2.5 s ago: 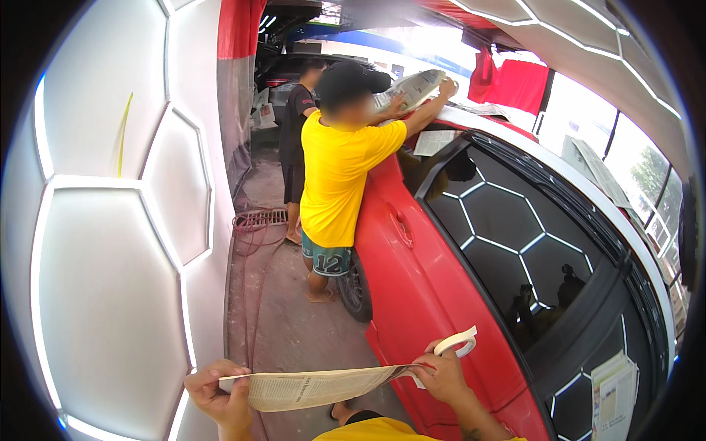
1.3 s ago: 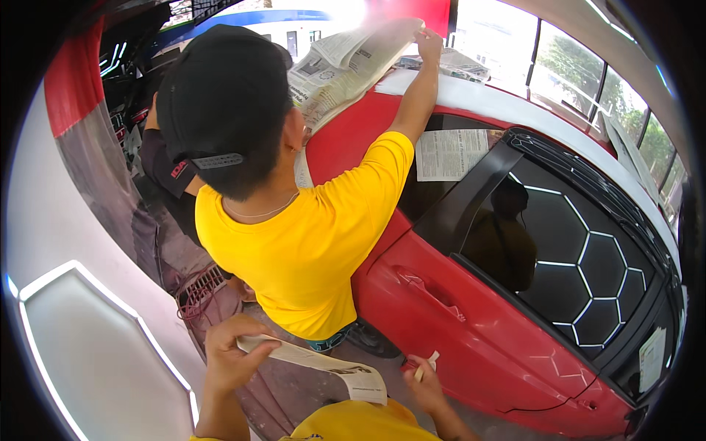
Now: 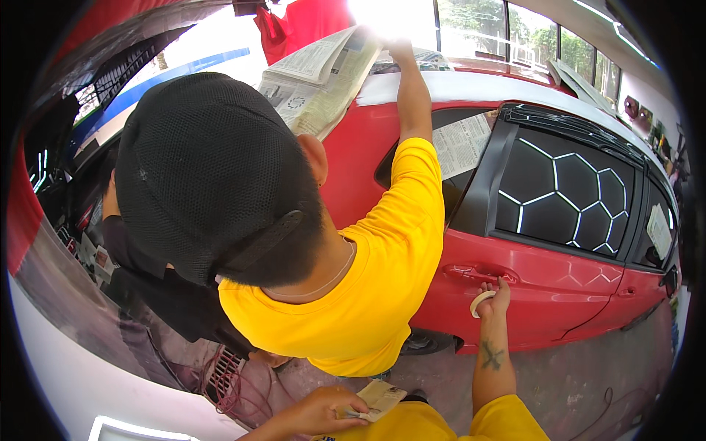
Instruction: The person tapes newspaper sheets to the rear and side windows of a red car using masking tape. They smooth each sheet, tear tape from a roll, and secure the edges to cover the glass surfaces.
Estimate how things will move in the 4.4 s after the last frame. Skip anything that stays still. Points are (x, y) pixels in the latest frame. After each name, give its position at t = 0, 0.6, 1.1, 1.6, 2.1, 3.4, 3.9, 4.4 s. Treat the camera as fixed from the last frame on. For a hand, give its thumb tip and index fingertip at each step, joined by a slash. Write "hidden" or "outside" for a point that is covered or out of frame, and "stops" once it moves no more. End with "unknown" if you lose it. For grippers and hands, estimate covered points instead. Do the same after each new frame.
newspaper strip with taped edge: (377, 399) (411, 407) (421, 419) outside outside outside hidden hidden
roll of masking tape: (483, 303) (476, 300) (464, 297) (467, 428) hidden hidden hidden hidden
red rear car door: (546, 254) (541, 251) (535, 249) (575, 340) (595, 433) hidden hidden hidden
left hand: (363, 423)/(365, 412) (401, 423)/(402, 413) (410, 435)/(411, 423) outside outside outside unknown
right hand: (501, 276)/(496, 279) (497, 277)/(488, 278) (495, 285)/(479, 280) (504, 405)/(500, 404) unknown

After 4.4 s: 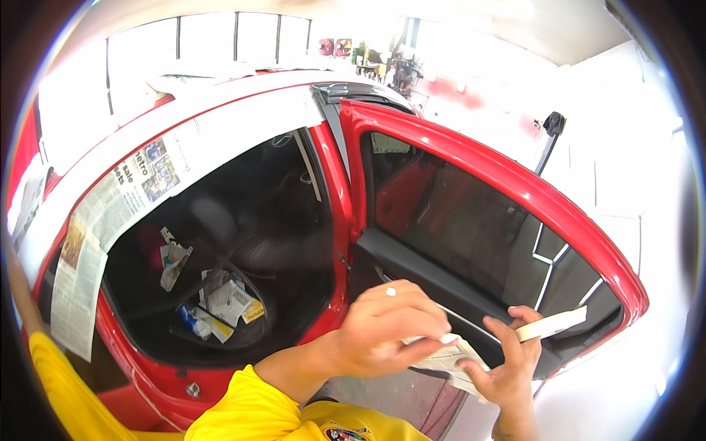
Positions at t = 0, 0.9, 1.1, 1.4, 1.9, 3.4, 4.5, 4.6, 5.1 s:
newspaper strip with taped edge: (447, 359) (421, 163) (424, 160) (428, 158) (424, 158) (431, 162) (431, 158) stops
roll of masking tape: (543, 327) (539, 125) (545, 123) stops
left hand: (445, 339)/(435, 332) (347, 107)/(330, 103) (351, 103)/(334, 100) (352, 101)/(334, 101) (352, 102)/(334, 101) (356, 100)/(357, 101) (350, 98)/(356, 104) (352, 97)/(358, 104) (354, 113)/(351, 95)
right hand: (466, 357)/(495, 322) (489, 151)/(507, 157) (493, 149)/(512, 156) (493, 148)/(513, 154) (493, 151)/(512, 152) (493, 151)/(509, 150) (490, 150)/(509, 152) (490, 148)/(509, 152) (485, 144)/(506, 151)

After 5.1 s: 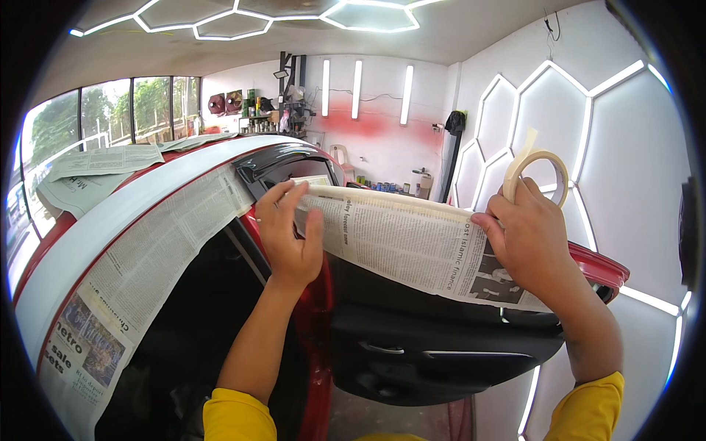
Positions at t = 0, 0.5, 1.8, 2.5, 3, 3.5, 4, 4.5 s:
newspaper strip with taped edge: (430, 245) (428, 248) (433, 256) (450, 256) (428, 250) (428, 247) (411, 246) (451, 253)
roll of masking tape: (536, 181) (535, 179) (622, 245) (614, 240) (629, 250) (613, 262) (600, 250) (611, 253)
left hand: (313, 207)/(301, 181) (365, 233)/(333, 186) (433, 269)/(428, 211) (489, 290)/(483, 222) (535, 301)/(547, 235) (552, 291)/(564, 233) (523, 282)/(528, 219) (366, 232)/(361, 185)
right hand: (480, 219)/(499, 218) (478, 219)/(495, 214) (575, 264)/(581, 266) (574, 249)/(576, 257) (590, 249)/(599, 273) (570, 264)/(581, 240) (567, 258)/(573, 232) (567, 262)/(579, 235)

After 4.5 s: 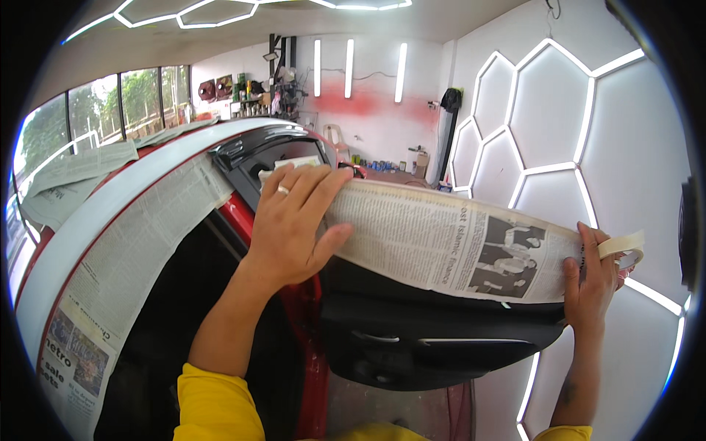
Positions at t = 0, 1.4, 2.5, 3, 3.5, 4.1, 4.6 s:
newspaper strip with taped edge: (447, 240) (434, 221) stops
roll of masking tape: (620, 249) (408, 345) (403, 359) (411, 360) (417, 367) (422, 379) (471, 360)
left hand: (348, 223)/(341, 170) (387, 356)/(385, 351) (305, 228)/(297, 221) (307, 221)/(298, 216) (307, 213)/(291, 219) (316, 221)/(291, 195) (327, 284)/(310, 269)
right hand: (572, 256)/(586, 227) (414, 357)/(415, 320) (403, 341)/(412, 320) (411, 344)/(420, 323) (417, 350)/(426, 332) (423, 366)/(431, 350) (460, 372)/(470, 356)

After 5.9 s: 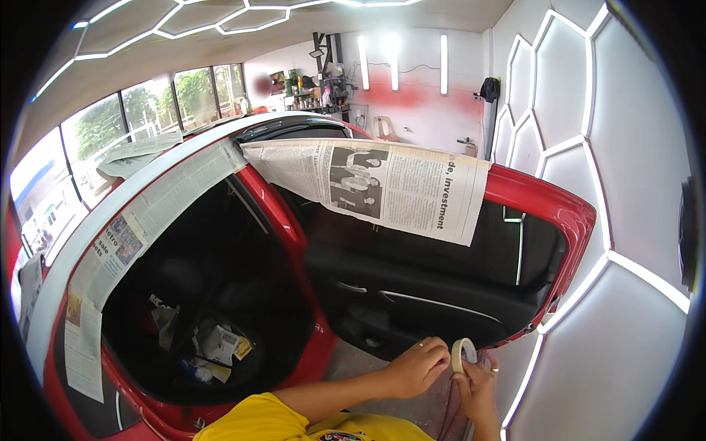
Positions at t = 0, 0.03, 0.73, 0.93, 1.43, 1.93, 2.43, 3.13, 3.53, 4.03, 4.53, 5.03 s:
newspaper strip with taped edge: (325, 172) (325, 172) (325, 172) (325, 172) (325, 172) (320, 154) stops
roll of masking tape: (463, 355) (470, 352) (448, 328) (429, 335) (399, 286) (425, 281) (410, 220) (433, 226) (397, 270) (417, 307) (426, 338) (415, 350)
short piece of masking tape: hidden hidden hidden hidden (338, 282) (380, 241) (351, 185) (344, 176) (347, 177) (347, 177) hidden hidden
left hand: (445, 361)/(449, 349) (444, 361)/(448, 348) (412, 336)/(413, 329) (399, 336)/(396, 328) (341, 298)/(332, 287) (331, 183)/(344, 176) (338, 186)/(352, 173) (349, 179)/(337, 178) (348, 229)/(339, 220) (397, 321)/(411, 298) (409, 335)/(418, 324) (401, 350)/(402, 340)
right hand: (452, 377)/(457, 365) (454, 375)/(459, 363) (431, 346)/(445, 323) (428, 337)/(432, 322) (357, 304)/(376, 285) (398, 258)/(405, 257) (364, 192)/(374, 190) (379, 186)/(396, 218) (385, 268)/(424, 254) (399, 328)/(443, 289) (405, 357)/(438, 313) (404, 366)/(428, 332)

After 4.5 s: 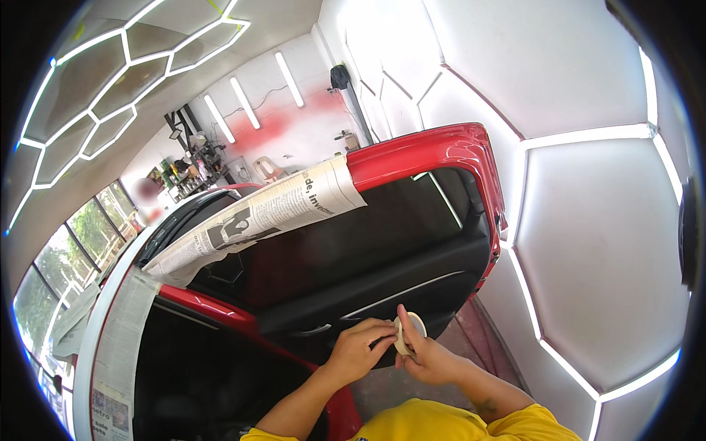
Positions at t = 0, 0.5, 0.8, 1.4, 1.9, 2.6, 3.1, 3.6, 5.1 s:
roll of masking tape: (410, 333) (410, 348) (437, 347) (439, 239) (434, 228) (429, 217) (428, 197) (468, 266) (555, 220)
short piece of masking tape: hidden hidden (408, 349) (364, 235) (360, 195) (363, 181) (359, 180) (358, 169) (358, 169)
left hand: (394, 341)/(394, 326) (398, 356)/(392, 348) (392, 349)/(387, 349) (344, 208)/(330, 196) (351, 162)/(341, 154) (356, 153)/(348, 145) (355, 155)/(347, 147) (355, 184)/(348, 141) (443, 420)/(435, 413)
right hand: (406, 360)/(405, 306) (411, 367)/(409, 327) (432, 340)/(432, 322) (384, 252)/(377, 252) (375, 215)/(368, 227) (370, 195)/(370, 206) (364, 181)/(377, 206) (425, 244)/(431, 257) (511, 234)/(518, 225)

